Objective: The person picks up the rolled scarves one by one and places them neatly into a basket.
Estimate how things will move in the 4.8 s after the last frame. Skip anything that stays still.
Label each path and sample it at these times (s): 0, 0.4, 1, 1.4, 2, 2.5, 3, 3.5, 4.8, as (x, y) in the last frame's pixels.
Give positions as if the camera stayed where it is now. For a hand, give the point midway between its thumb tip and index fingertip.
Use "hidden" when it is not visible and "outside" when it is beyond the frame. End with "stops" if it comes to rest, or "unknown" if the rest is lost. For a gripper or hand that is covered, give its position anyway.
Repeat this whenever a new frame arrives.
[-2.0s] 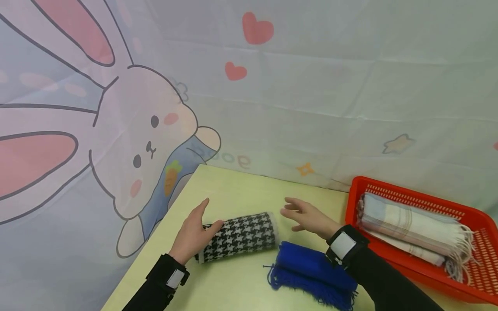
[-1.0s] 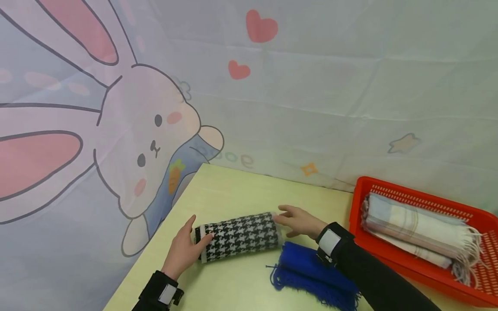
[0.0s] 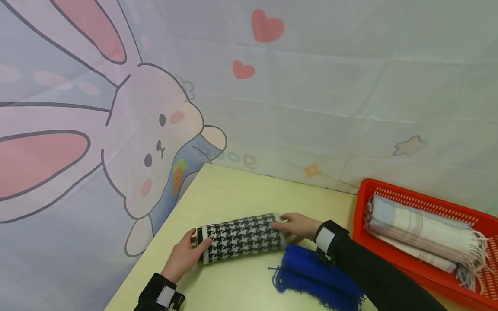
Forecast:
black-and-white houndstooth rolled scarf: (241, 238) (241, 237) (242, 237) (241, 237) (240, 234) (241, 230) (245, 223) (257, 218) (278, 212)
left hand: (213, 227) (214, 226) (215, 225) (216, 223) (215, 222) (216, 218) (221, 212) (232, 206) (249, 197)
right hand: (281, 216) (281, 216) (277, 220) (277, 219) (274, 214) (277, 210) (282, 206) (294, 203) (316, 199)

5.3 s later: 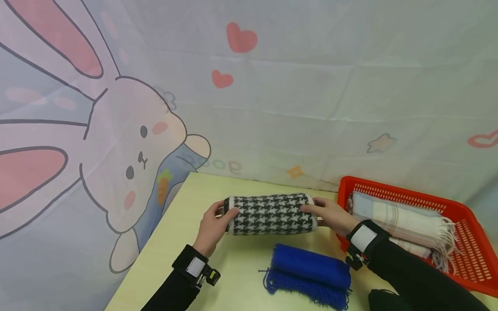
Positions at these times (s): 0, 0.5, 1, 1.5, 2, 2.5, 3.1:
black-and-white houndstooth rolled scarf: (271, 214) (278, 210) (290, 208) (303, 205) (320, 205) (339, 206) hidden
left hand: (241, 201) (248, 197) (258, 193) (270, 188) (285, 184) (301, 183) unknown
right hand: (306, 200) (313, 197) (327, 196) (340, 195) (359, 195) (377, 198) unknown

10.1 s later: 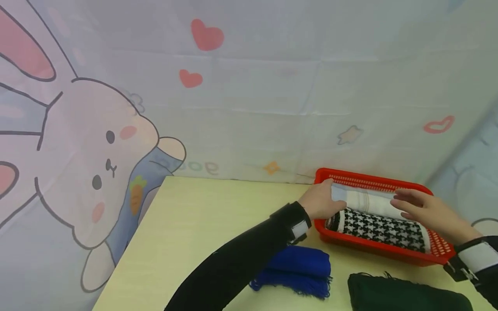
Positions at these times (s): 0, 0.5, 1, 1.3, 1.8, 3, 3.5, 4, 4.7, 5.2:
left hand: (338, 188) (328, 189) (313, 187) (304, 189) (292, 195) (272, 216) (270, 220) (269, 221) (266, 227) (264, 231)
right hand: (388, 194) (370, 195) (353, 196) (344, 200) (330, 212) (325, 230) (327, 233) (328, 234) (326, 240) (323, 243)

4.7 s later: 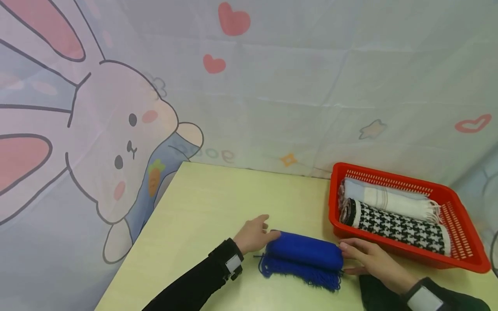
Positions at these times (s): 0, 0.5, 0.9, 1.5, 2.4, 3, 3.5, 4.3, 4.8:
blue fringed rolled scarf: (303, 257) (303, 257) (304, 257) (304, 258) (303, 261) (302, 263) (302, 260) (298, 248) (297, 245)
left hand: (279, 218) (277, 222) (276, 226) (278, 233) (280, 241) (281, 246) (281, 242) (276, 229) (275, 225)
right hand: (340, 235) (337, 238) (334, 242) (333, 246) (329, 248) (328, 253) (327, 252) (322, 241) (323, 239)

